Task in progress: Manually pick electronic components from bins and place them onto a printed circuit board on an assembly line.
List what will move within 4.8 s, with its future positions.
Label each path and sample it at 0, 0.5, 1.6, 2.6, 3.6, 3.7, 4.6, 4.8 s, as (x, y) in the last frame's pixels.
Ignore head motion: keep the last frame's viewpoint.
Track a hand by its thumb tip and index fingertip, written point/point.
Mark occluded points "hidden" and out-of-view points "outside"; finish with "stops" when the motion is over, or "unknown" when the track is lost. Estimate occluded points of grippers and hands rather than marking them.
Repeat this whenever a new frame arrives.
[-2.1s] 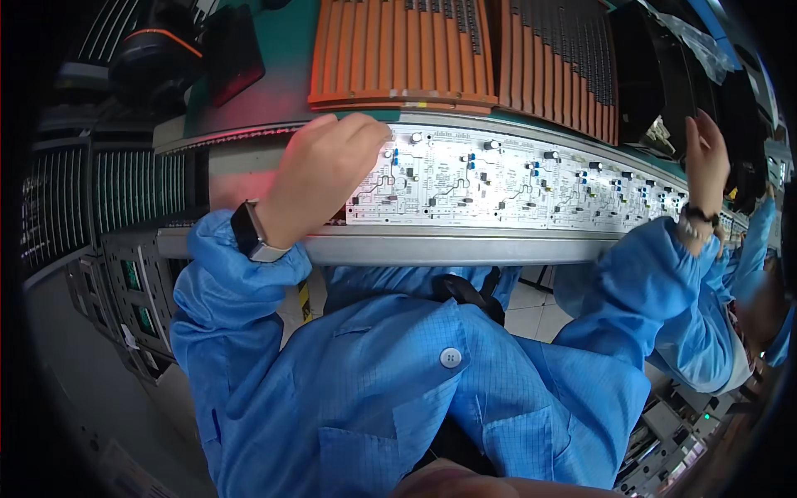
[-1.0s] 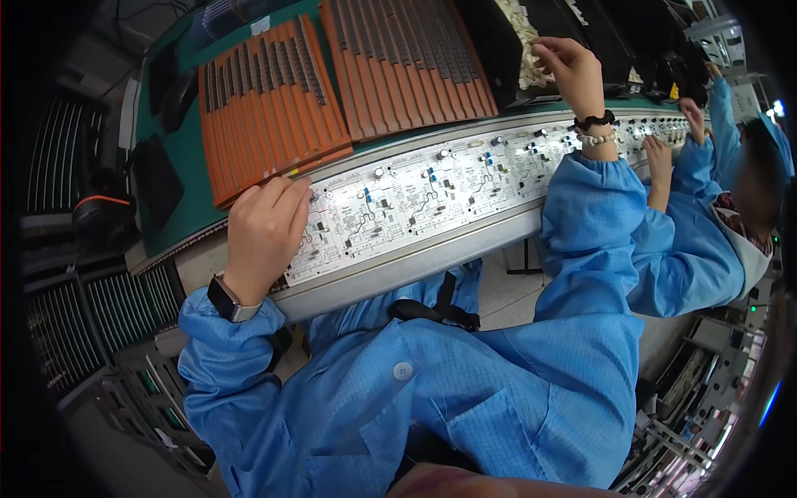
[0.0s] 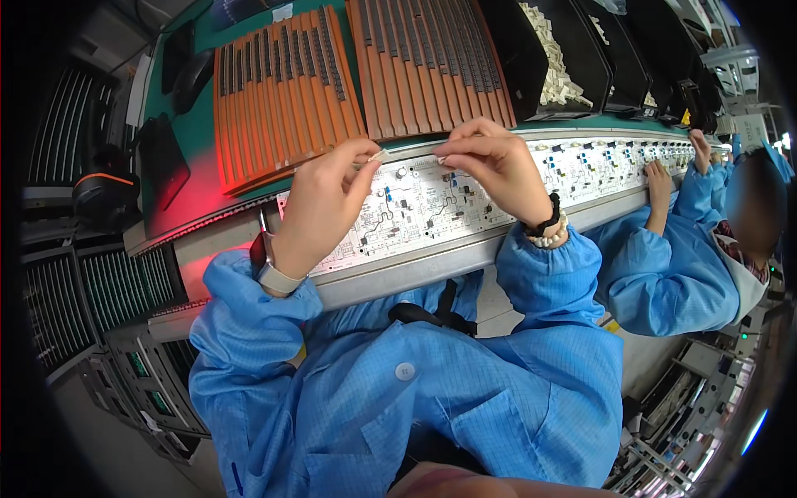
white printed circuit board panel: hidden hidden hidden hidden hidden hidden (283, 381) (254, 393)
small white connector: (375, 156) hidden (383, 175) hidden hidden hidden hidden hidden
small white connector: (442, 159) (455, 139) (450, 159) hidden hidden hidden hidden hidden
left hand: (377, 167)/(375, 155) (372, 181)/(368, 179) (356, 206)/(356, 191) (229, 350)/(235, 341) (249, 325)/(252, 318) (248, 325)/(251, 319) (320, 405)/(324, 405) (281, 372)/(292, 381)
right hand: (448, 165)/(435, 151) (458, 149)/(448, 134) (461, 165)/(453, 157) (446, 211)/(433, 208) (298, 290)/(285, 292) (299, 290)/(286, 292) (265, 336)/(245, 334) (257, 347)/(237, 328)

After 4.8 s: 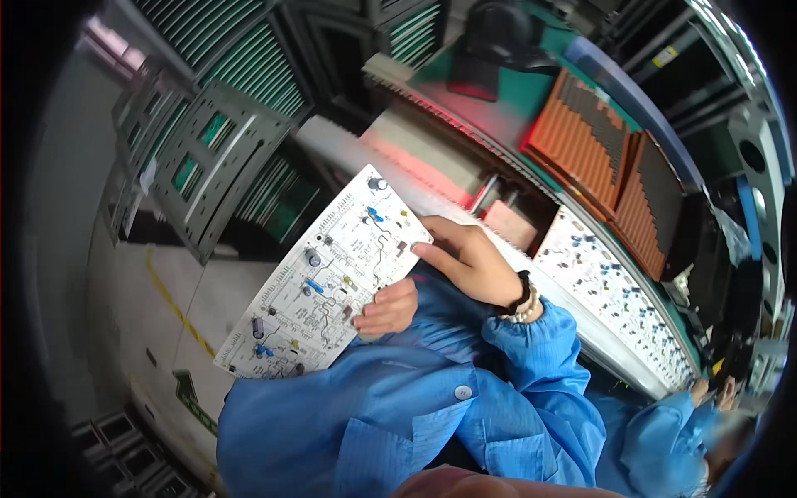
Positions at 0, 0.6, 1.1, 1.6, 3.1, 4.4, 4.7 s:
white printed circuit board panel: (326, 276) (399, 95) (425, 83) (473, 85) (503, 161) (477, 195) (473, 200)
left hand: (356, 288)/(360, 305) (298, 135)/(315, 117) (312, 94)/(324, 89) (367, 67)/(379, 65) (393, 113)/(407, 117) (383, 155)/(380, 158) (403, 161)/(395, 162)
right hand: (417, 249)/(412, 218) (470, 110)/(458, 106) (503, 112)/(489, 110) (547, 133)/(531, 129) (557, 244)/(552, 241) (523, 266)/(533, 274) (613, 267)/(620, 262)

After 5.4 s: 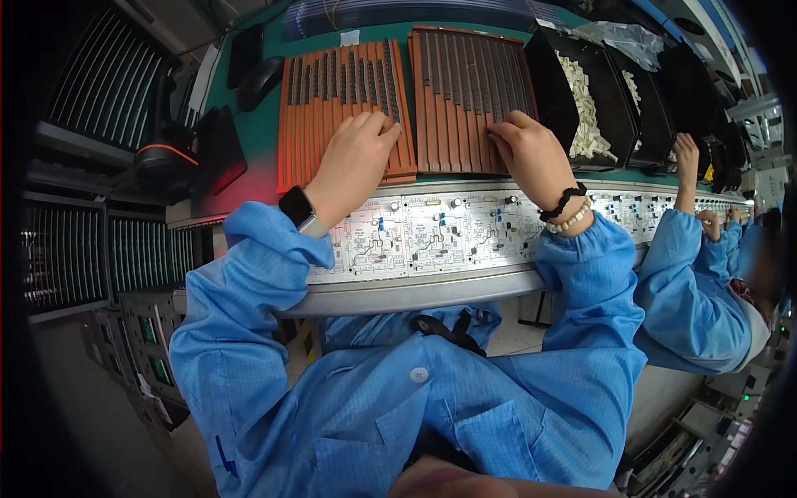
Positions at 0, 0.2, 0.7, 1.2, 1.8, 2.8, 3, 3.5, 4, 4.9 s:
small black chip: hidden hidden hidden (502, 168) (471, 238) (455, 256) (443, 257) (456, 238) (389, 256) hidden
small black chip: hidden hidden hidden hidden hidden hidden hidden hidden (370, 168) (341, 217)
left hand: (384, 147)/(396, 127) (390, 148)/(397, 136) (394, 159)/(389, 153) (382, 244)/(383, 236) (402, 241)/(401, 234) (395, 240)/(401, 219) (378, 142)/(390, 120) (387, 144)/(386, 136) (366, 174)/(365, 164) (338, 224)/(340, 211)
right hand: (497, 136)/(493, 129) (499, 140)/(495, 133) (498, 144)/(493, 134) (501, 176)/(502, 162) (480, 245)/(479, 233) (463, 263)/(461, 249) (454, 264)/(453, 251) (462, 246)/(461, 234) (399, 261)/(398, 249) (406, 265)/(405, 260)

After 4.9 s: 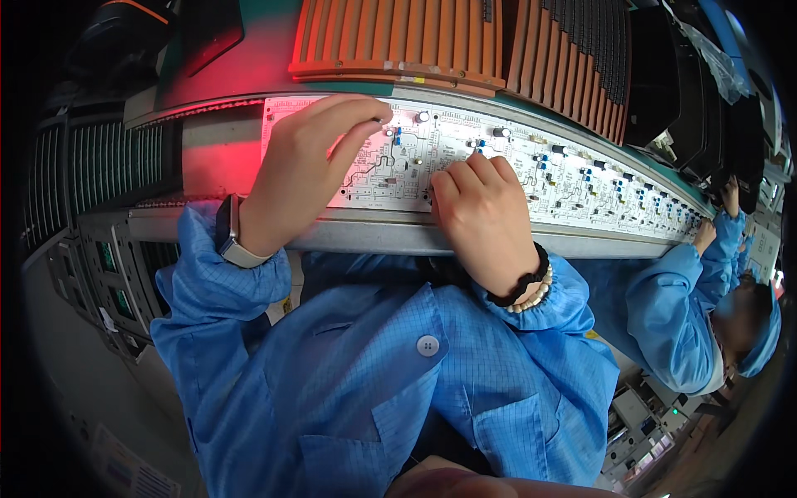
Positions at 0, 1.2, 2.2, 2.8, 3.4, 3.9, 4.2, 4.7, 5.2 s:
white printed circuit board panel: (351, 159) (351, 159) (398, 148) (420, 153) stops
white printed circuit board panel: (513, 164) (513, 164) (558, 182) (570, 188) stops
small black chip: (379, 121) (415, 157) hidden hidden hidden hidden hidden hidden hidden
small black chip: hidden hidden hidden hidden hidden (350, 128) (343, 151) (372, 149) (371, 150)
left hand: (372, 129)/(379, 111) (407, 162)/(405, 153) (407, 190)/(408, 173) (450, 31)/(473, 15) (474, 47)/(466, 38) (345, 137)/(341, 123) (339, 160)/(334, 149) (368, 159)/(363, 148) (367, 157)/(366, 148)
right hand: (445, 197)/(446, 191) (445, 225)/(440, 186) (553, 50)/(559, 23) (553, 74)/(553, 63) (410, 192)/(409, 179) (401, 189)/(401, 180) (404, 197)/(401, 184) (421, 220)/(401, 180) (512, 172)/(501, 125)

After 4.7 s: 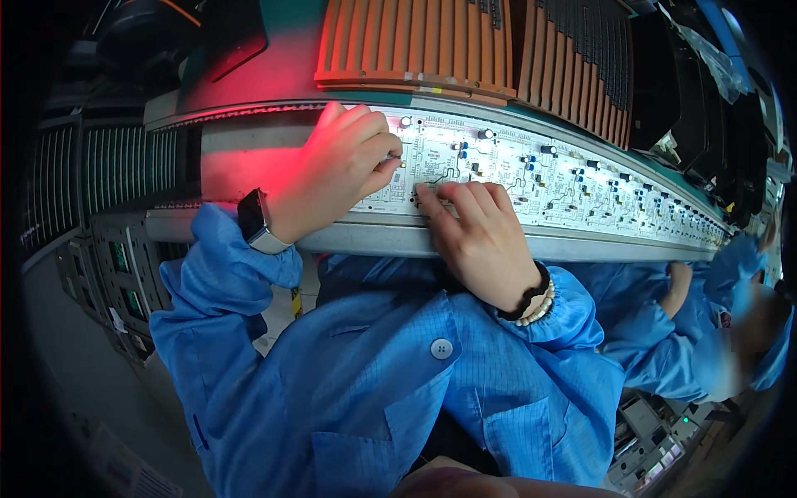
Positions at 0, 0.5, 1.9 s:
left hand: (393, 167)/(389, 156) (392, 164)/(392, 156) (394, 191)/(412, 166)
right hand: (444, 227)/(426, 187) (534, 178)/(524, 133) (578, 79)/(577, 47)

